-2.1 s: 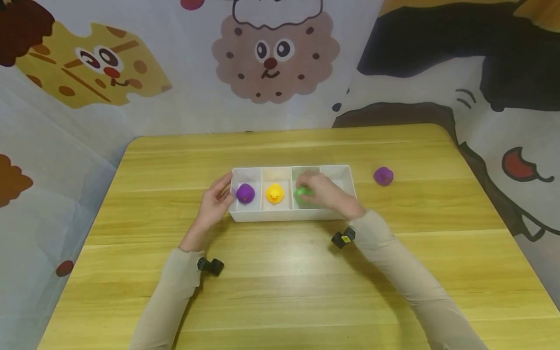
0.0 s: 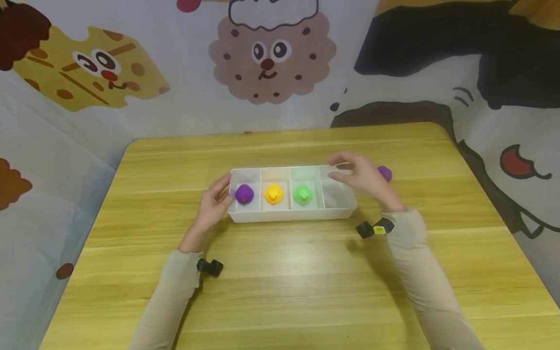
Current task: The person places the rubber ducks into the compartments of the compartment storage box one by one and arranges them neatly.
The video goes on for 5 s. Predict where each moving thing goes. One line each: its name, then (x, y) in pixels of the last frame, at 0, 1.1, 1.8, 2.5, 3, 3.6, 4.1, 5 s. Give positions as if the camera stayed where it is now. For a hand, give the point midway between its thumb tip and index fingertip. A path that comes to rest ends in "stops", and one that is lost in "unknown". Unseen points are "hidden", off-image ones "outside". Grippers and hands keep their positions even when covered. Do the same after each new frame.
right hand: (331, 169) (375, 162) (395, 164) (391, 169) (390, 171) (388, 171) (388, 169) (389, 164)

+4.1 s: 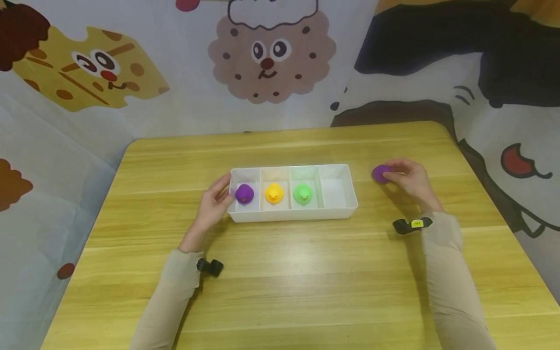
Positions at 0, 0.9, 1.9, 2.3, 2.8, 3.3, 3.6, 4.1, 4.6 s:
purple rubber duck: (382, 174) (382, 169) (376, 163) (369, 161) (358, 162) (343, 168) (338, 173) (332, 181) (332, 188)
right hand: (389, 169) (389, 164) (383, 159) (376, 158) (365, 159) (349, 165) (343, 171) (336, 179) (332, 187)

